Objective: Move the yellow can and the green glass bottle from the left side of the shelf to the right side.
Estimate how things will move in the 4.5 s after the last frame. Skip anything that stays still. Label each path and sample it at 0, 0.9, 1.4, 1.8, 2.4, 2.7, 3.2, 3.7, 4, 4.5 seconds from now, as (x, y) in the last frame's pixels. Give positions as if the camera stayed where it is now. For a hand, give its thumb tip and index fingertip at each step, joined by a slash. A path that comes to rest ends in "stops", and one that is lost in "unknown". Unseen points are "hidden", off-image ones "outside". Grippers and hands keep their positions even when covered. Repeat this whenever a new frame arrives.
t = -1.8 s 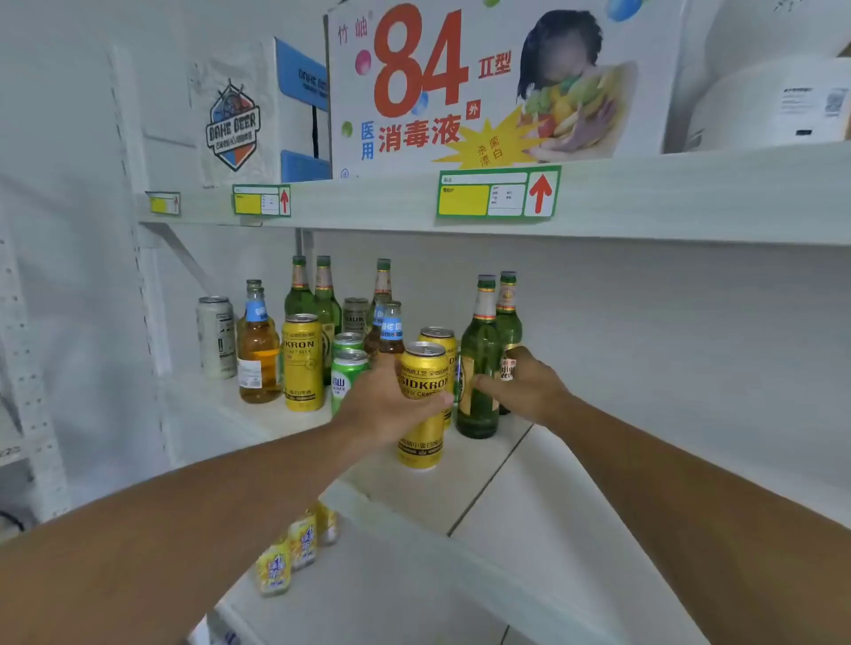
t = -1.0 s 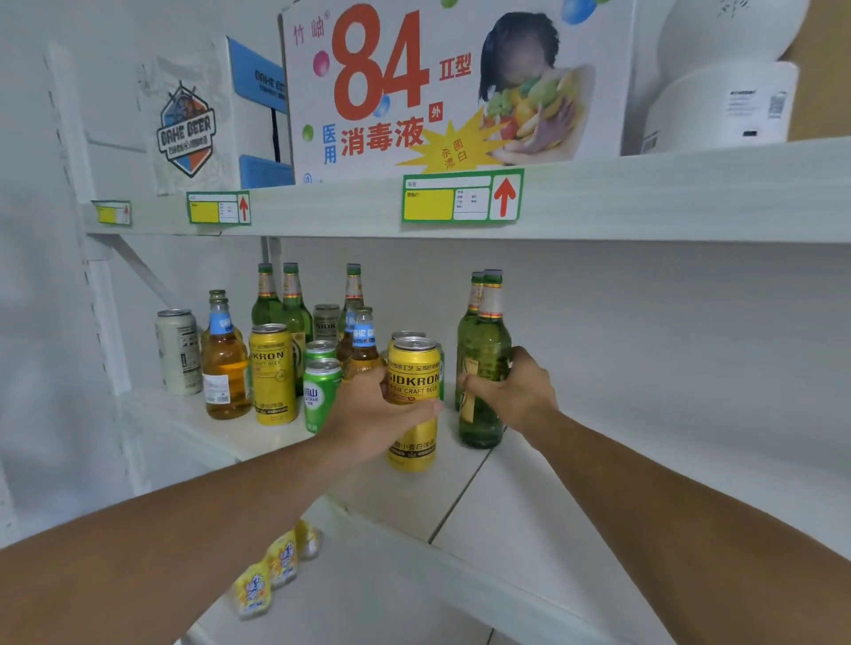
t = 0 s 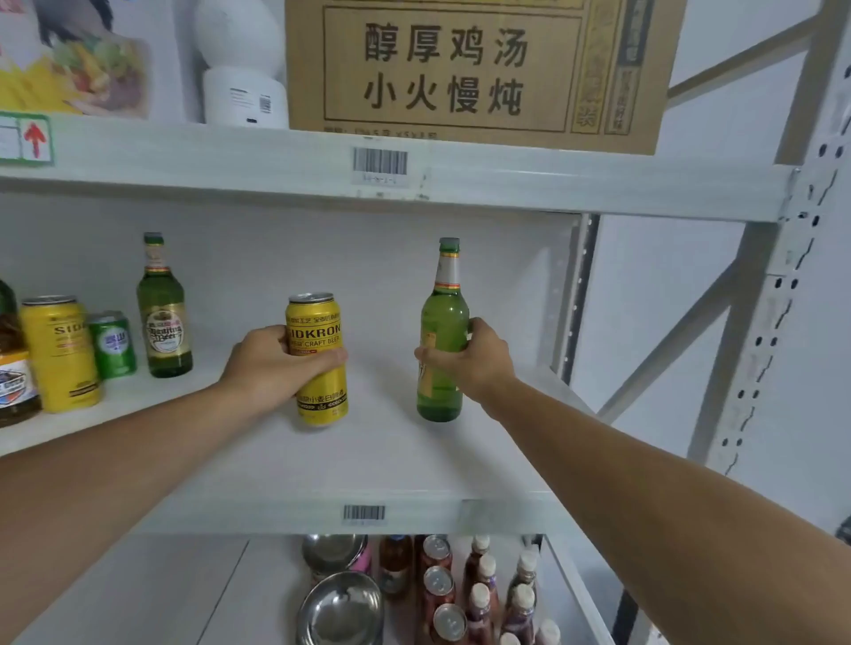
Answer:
tall yellow can: (316, 359) (442, 322) (456, 330) stops
green glass bottle: (443, 339) (535, 324) (527, 323) (525, 323) (524, 322) (524, 322) (523, 315) stops
left hand: (345, 354)/(324, 351) (463, 319)/(444, 318) (473, 330)/(456, 327) (473, 332)/(457, 325) (472, 333)/(452, 321) (464, 336)/(433, 318) (428, 347)/(407, 327) (354, 396)/(322, 364) (165, 434)/(131, 397) outside
right hand: (417, 349)/(452, 334) (513, 330)/(544, 321) (508, 329)/(534, 322) (506, 331)/(532, 322) (505, 332)/(531, 320) (505, 340)/(538, 327) (492, 358)/(512, 342) (420, 395)/(432, 365) (292, 418)/(316, 378) outside

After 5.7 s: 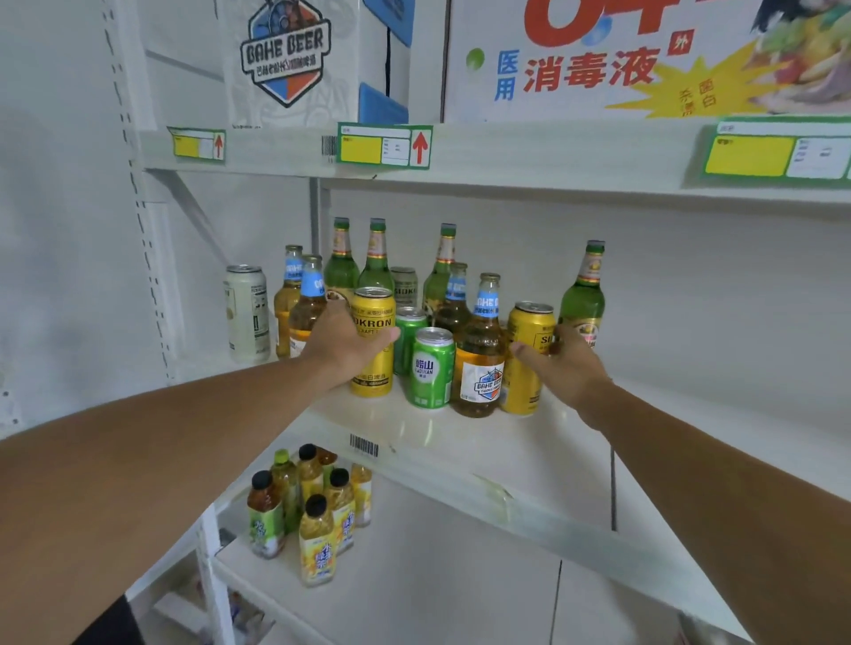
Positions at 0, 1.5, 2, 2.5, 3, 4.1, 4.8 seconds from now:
tall yellow can: (372, 342) (676, 446) outside outside outside outside outside
tall yellow can: (527, 358) outside outside outside outside outside outside
left hand: (397, 330)/(378, 320) (719, 417)/(685, 405) outside outside outside outside outside
right hand: (514, 341)/(536, 332) outside outside outside outside outside outside

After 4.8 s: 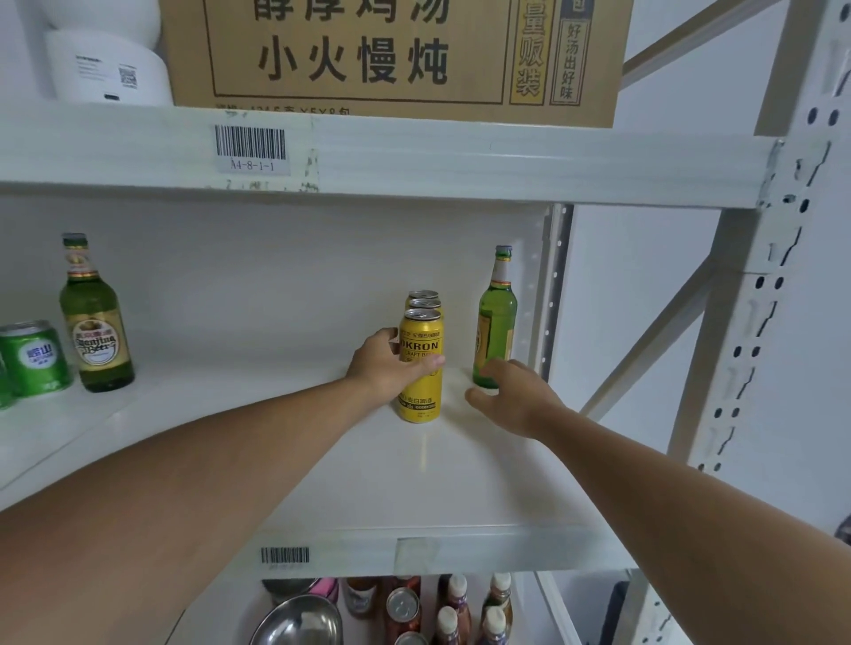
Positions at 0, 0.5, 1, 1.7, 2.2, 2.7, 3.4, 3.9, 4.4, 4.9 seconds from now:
amber bottle with blue neck label: outside outside outside outside outside outside outside outside outside (125, 346)
amber bottle with blue neck label: outside outside outside outside outside outside outside outside (203, 423) (235, 364)
left hand: (442, 357)/(407, 335) (301, 418)/(282, 383) outside outside outside outside outside outside (46, 406)/(36, 381) (173, 352)/(150, 340)
right hand: (468, 389)/(481, 374) (430, 412)/(445, 413) (67, 530)/(120, 508) outside outside outside outside (4, 390)/(89, 388) (227, 401)/(286, 400) (263, 356)/(309, 357)

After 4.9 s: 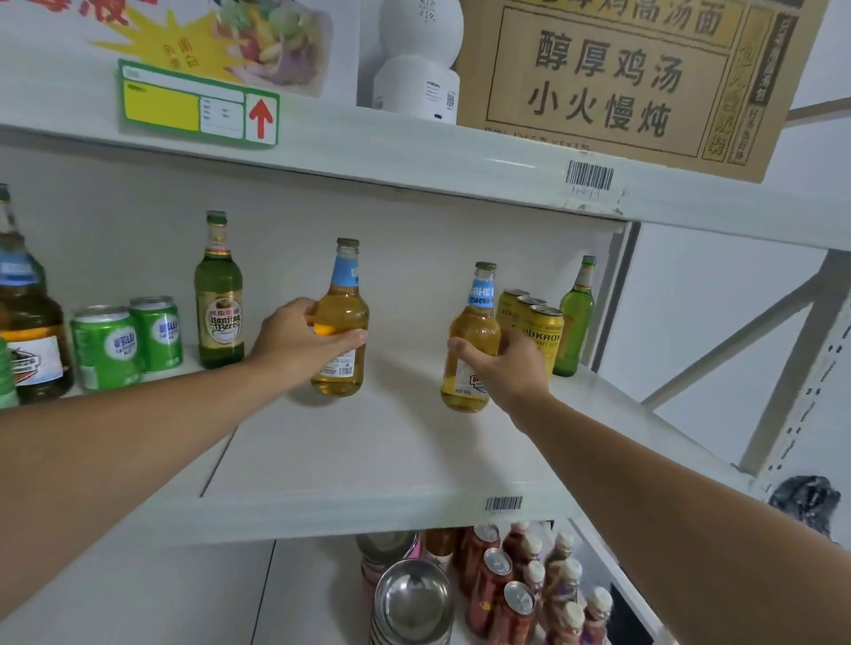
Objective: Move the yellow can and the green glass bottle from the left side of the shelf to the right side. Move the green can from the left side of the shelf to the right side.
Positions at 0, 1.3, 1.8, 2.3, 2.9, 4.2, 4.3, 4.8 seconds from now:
amber bottle with blue neck label: (340, 326) (384, 311) (441, 331) stops
amber bottle with blue neck label: (472, 346) (438, 318) (434, 313) stops
left hand: (366, 333)/(336, 322) (403, 318)/(378, 306) (460, 344)/(439, 336) (468, 344)/(448, 336) (374, 387)/(344, 355) outside outside outside
right hand: (452, 340)/(475, 343) (445, 307)/(459, 313) (462, 378)/(464, 380) (472, 385)/(474, 378) (460, 387)/(461, 381) outside outside outside/(5, 348)

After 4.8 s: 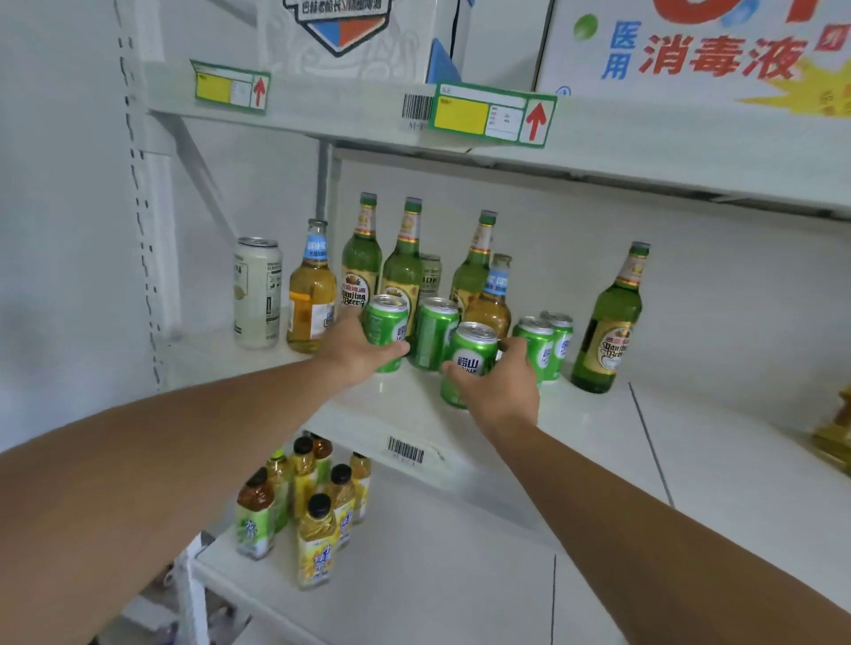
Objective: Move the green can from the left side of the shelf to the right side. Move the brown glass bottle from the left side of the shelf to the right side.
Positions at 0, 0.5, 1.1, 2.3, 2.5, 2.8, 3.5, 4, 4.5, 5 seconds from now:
short green can: (386, 332) (393, 339) (616, 382) (689, 371) (688, 372) (706, 384) (785, 413) stops
short green can: (469, 363) (504, 372) (796, 439) (766, 398) (757, 391) (751, 390) (750, 374) stops
left hand: (408, 347)/(373, 319) (417, 345)/(396, 338) (641, 397)/(616, 384) (710, 382)/(680, 372) (708, 382)/(681, 373) (722, 395)/(696, 383) (803, 432)/(770, 410) (738, 437)/(697, 396) (567, 481)/(522, 426) (343, 449)/(310, 401)
right hand: (446, 363)/(494, 345) (485, 369)/(523, 358) (770, 433)/(835, 420) (744, 395)/(791, 390) (736, 388)/(780, 382) (740, 402)/(778, 386) (829, 477)/(821, 476) (822, 478)/(806, 468) (688, 488)/(684, 466) (518, 439)/(523, 407)

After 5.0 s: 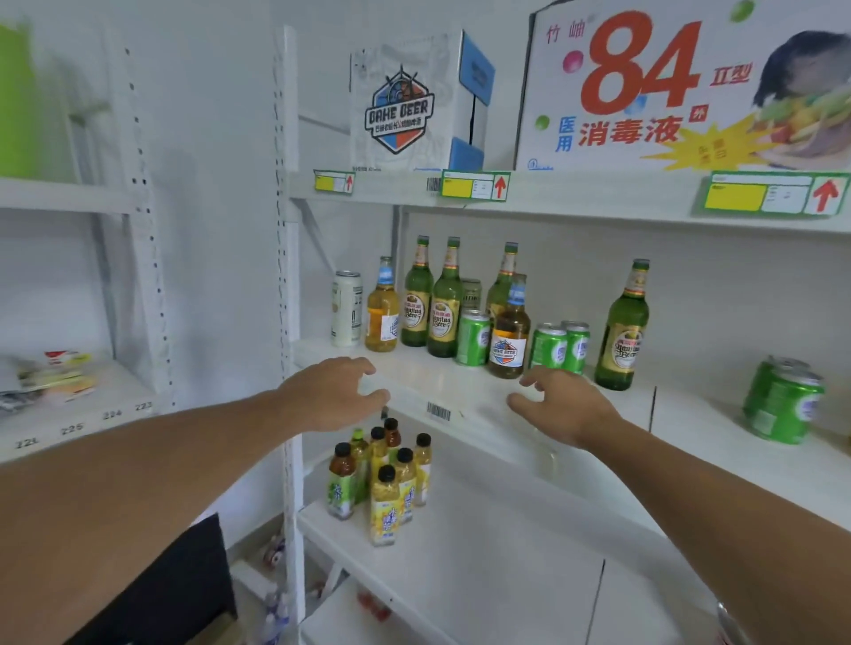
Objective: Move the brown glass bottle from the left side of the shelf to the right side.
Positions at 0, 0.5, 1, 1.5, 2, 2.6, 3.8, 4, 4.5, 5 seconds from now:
amber bottle with blue neck label: (383, 311) (383, 311) (382, 309) (385, 313) (387, 314) (455, 340) (821, 427) (834, 423) (810, 404) outside
amber bottle with blue neck label: (509, 334) (509, 334) (511, 333) (513, 337) (516, 334) (603, 366) outside outside outside outside
left hand: (389, 389)/(374, 366) (389, 354)/(370, 342) (400, 286)/(379, 275) (402, 284)/(388, 291) (399, 277)/(391, 281) (475, 293)/(461, 290) outside/(832, 355) outside/(836, 351) outside/(822, 340) outside
right hand: (508, 395)/(521, 380) (496, 353)/(507, 351) (502, 294)/(524, 290) (512, 292)/(521, 298) (514, 284)/(524, 296) (609, 296)/(617, 308) outside outside outside outside

